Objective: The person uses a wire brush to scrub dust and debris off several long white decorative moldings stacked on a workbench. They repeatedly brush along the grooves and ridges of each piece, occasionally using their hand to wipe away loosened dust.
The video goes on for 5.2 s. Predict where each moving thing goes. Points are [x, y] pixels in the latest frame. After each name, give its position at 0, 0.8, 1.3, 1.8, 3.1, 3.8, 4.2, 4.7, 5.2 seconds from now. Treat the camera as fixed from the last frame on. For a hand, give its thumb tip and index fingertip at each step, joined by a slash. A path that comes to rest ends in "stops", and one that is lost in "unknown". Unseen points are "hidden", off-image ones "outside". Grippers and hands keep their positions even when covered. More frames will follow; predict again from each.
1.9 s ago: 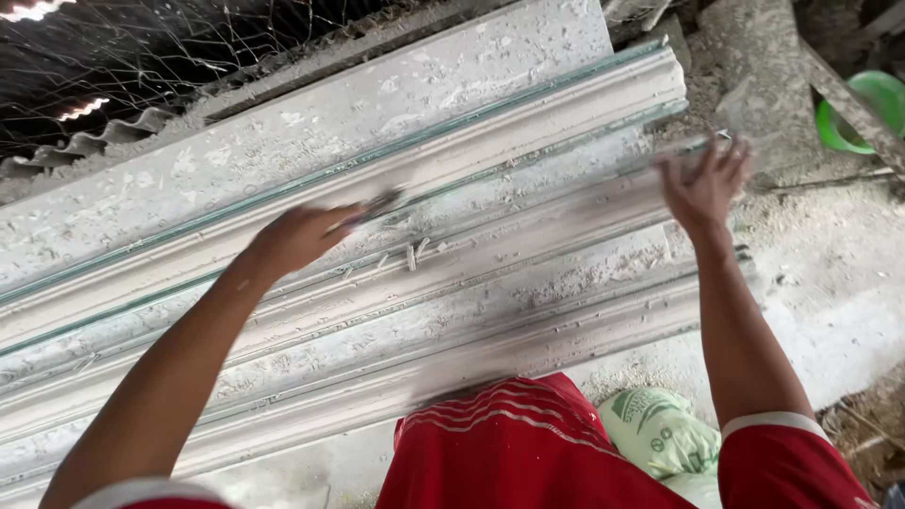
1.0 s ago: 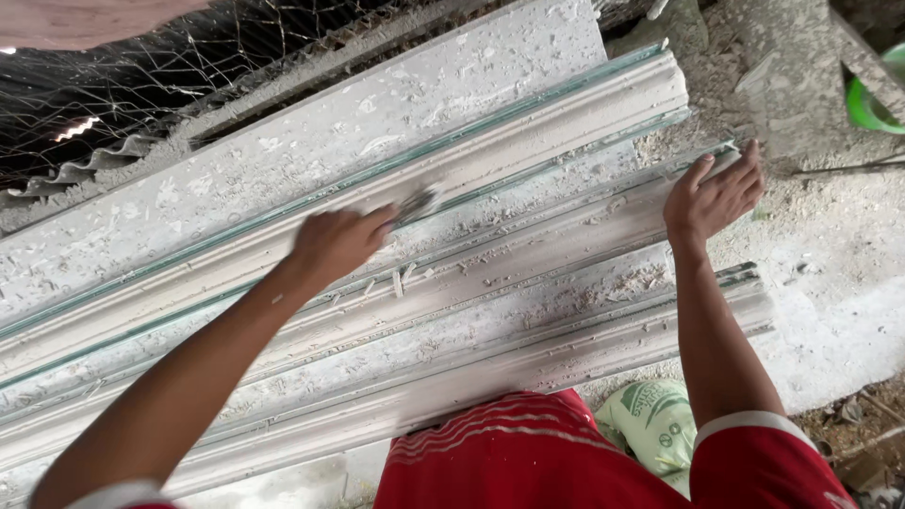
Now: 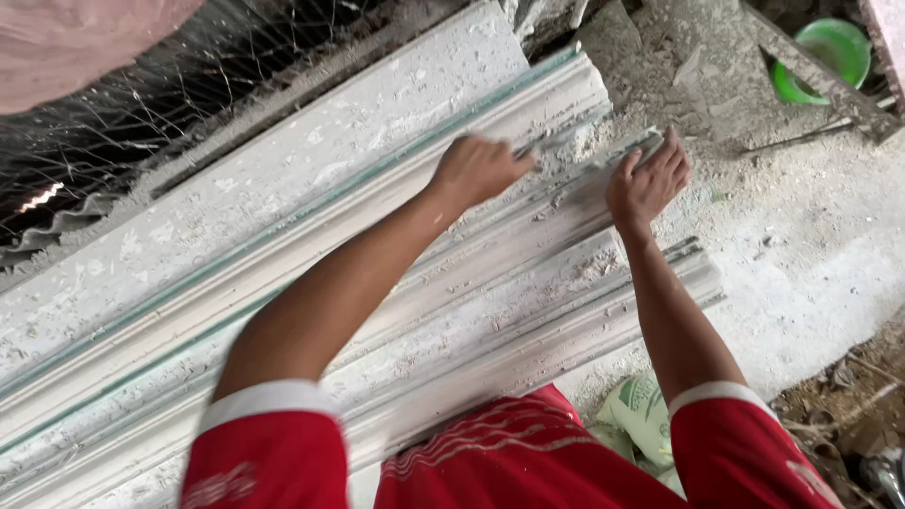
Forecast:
metal scraper with purple patterned handle: [526, 150] [568, 133] [377, 278] outside outside outside outside outside outside
left hand: [507, 158]/[524, 158] [556, 143]/[563, 140] [376, 314]/[369, 288] outside outside outside outside outside outside
right hand: [636, 148]/[672, 125] [635, 140]/[674, 118] [636, 143]/[674, 129] [338, 365]/[327, 348] outside outside outside outside outside

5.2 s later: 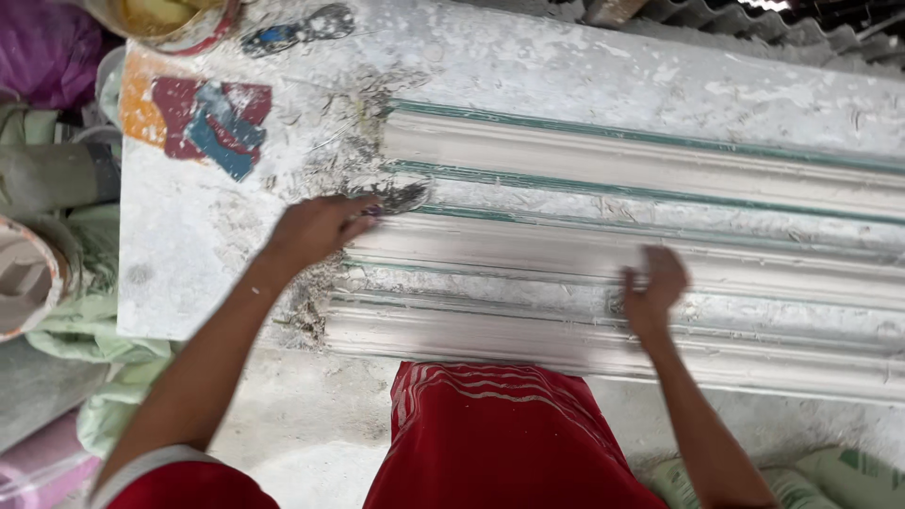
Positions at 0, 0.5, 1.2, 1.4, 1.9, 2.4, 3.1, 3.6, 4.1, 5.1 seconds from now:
metal scraper with purple patterned handle: [379, 208] [551, 219] [627, 231] [499, 208] [713, 233] [750, 246] [784, 234] [789, 256] outside outside
left hand: [369, 221]/[377, 205] [526, 231]/[538, 225] [604, 240]/[613, 243] [493, 223]/[506, 209] [686, 241]/[696, 233] [719, 249]/[743, 253] [783, 247]/[781, 234] [759, 265]/[783, 257] outside outside
right hand: [622, 269]/[641, 249] [690, 303]/[726, 286] [704, 309]/[737, 290] [706, 308]/[739, 291] [709, 310]/[745, 290] [705, 308]/[749, 289] [899, 322]/outside [902, 324]/outside [890, 329]/outside outside

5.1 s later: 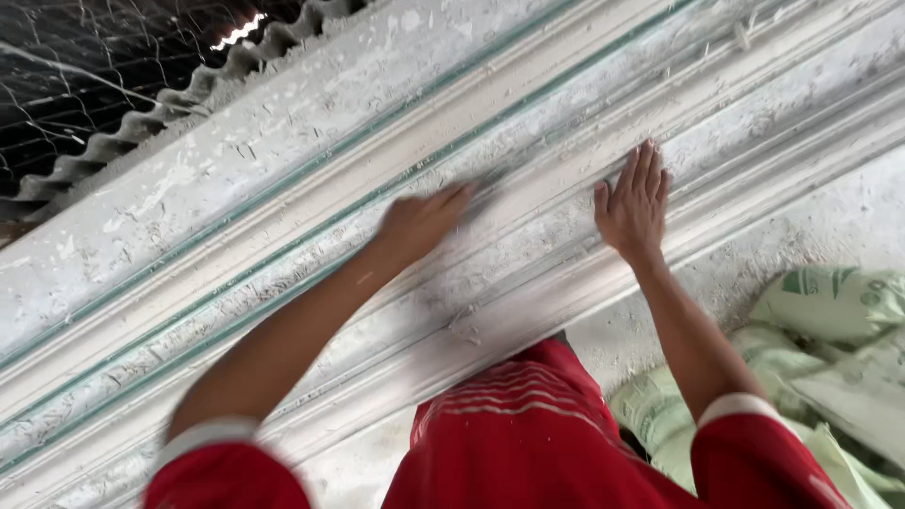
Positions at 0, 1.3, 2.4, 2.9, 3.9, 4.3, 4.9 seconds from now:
metal scraper with purple patterned handle: [475, 187] [628, 95] [695, 40] [644, 90] outside outside outside
left hand: [454, 213]/[479, 188] [588, 121]/[617, 99] [694, 63]/[683, 49] [615, 117]/[647, 86] outside [809, 0]/outside outside
right hand: [600, 184]/[637, 149] [806, 66]/[838, 26] [806, 65]/[839, 25] [812, 63]/[850, 17] outside outside outside

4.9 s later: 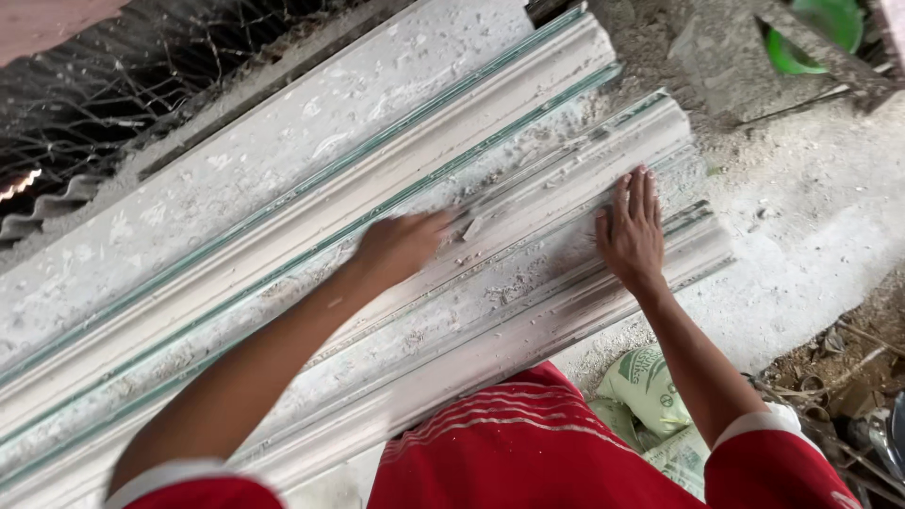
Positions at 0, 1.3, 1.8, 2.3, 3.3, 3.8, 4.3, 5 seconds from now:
metal scraper with purple patterned handle: [452, 222] [600, 129] [653, 85] [442, 228] [271, 443] outside outside outside
left hand: [440, 239]/[458, 219] [578, 154]/[586, 142] [628, 116]/[626, 110] [419, 253]/[435, 239] [290, 476]/[277, 458] outside outside outside
right hand: [597, 215]/[622, 177] [604, 213]/[627, 175] [601, 210]/[626, 172] [604, 212]/[625, 175] [577, 234]/[579, 203] outside outside outside

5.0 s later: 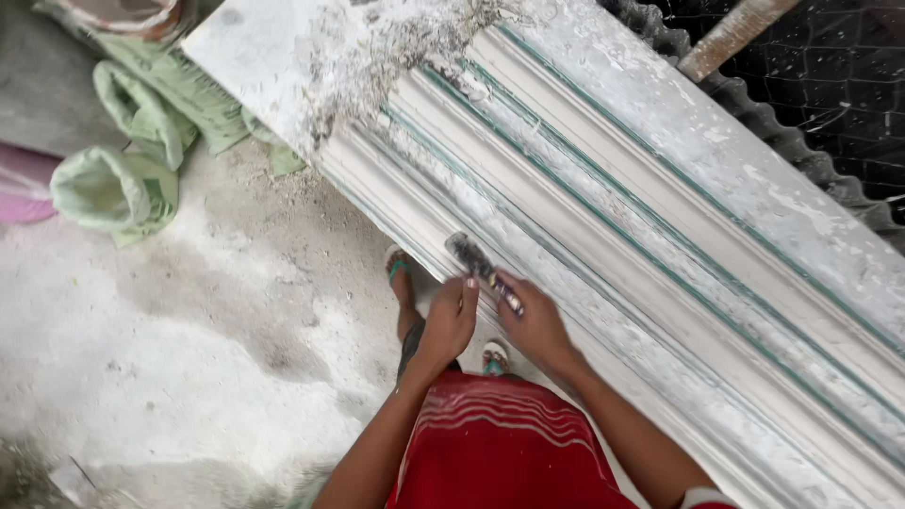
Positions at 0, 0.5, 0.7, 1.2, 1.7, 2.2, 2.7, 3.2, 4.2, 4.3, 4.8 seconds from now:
metal scraper with purple patterned handle: [485, 274] [471, 172] [454, 147] [381, 84] [408, 124] [401, 126] [386, 66] [453, 119] [503, 145] [505, 151] [486, 168]
left hand: [470, 276]/[474, 279] [445, 161]/[453, 155] [428, 138]/[432, 140] [370, 98]/[374, 90] [405, 134]/[416, 152] [389, 134]/[389, 131] [342, 62]/[372, 67] [418, 111]/[442, 119] [469, 136]/[490, 145] [472, 143]/[489, 152] [454, 158]/[464, 169]
right hand: [498, 300]/[493, 264] [469, 181]/[474, 170] [451, 152]/[457, 147] [383, 93]/[391, 88] [401, 193]/[412, 160] [516, 229]/[523, 212] [528, 240]/[548, 232] [532, 244]/[550, 237] [533, 243]/[553, 239] [536, 249]/[559, 239] [602, 316]/[622, 337]

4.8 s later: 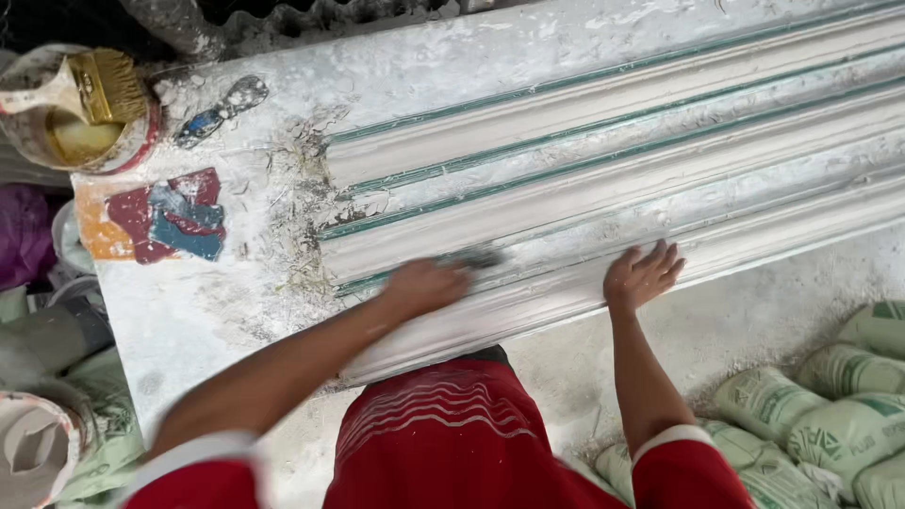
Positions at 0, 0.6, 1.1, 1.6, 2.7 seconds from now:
metal scraper with purple patterned handle: [470, 262] [498, 231] [414, 270] [610, 211] [580, 213]
left hand: [445, 283]/[457, 278] [483, 253]/[503, 232] [373, 296]/[409, 285] [587, 218]/[598, 221] [575, 227]/[574, 218]
right hand: [636, 243]/[659, 237] [640, 246]/[659, 237] [638, 246]/[659, 235] [621, 254]/[653, 234] [749, 194]/[764, 182]

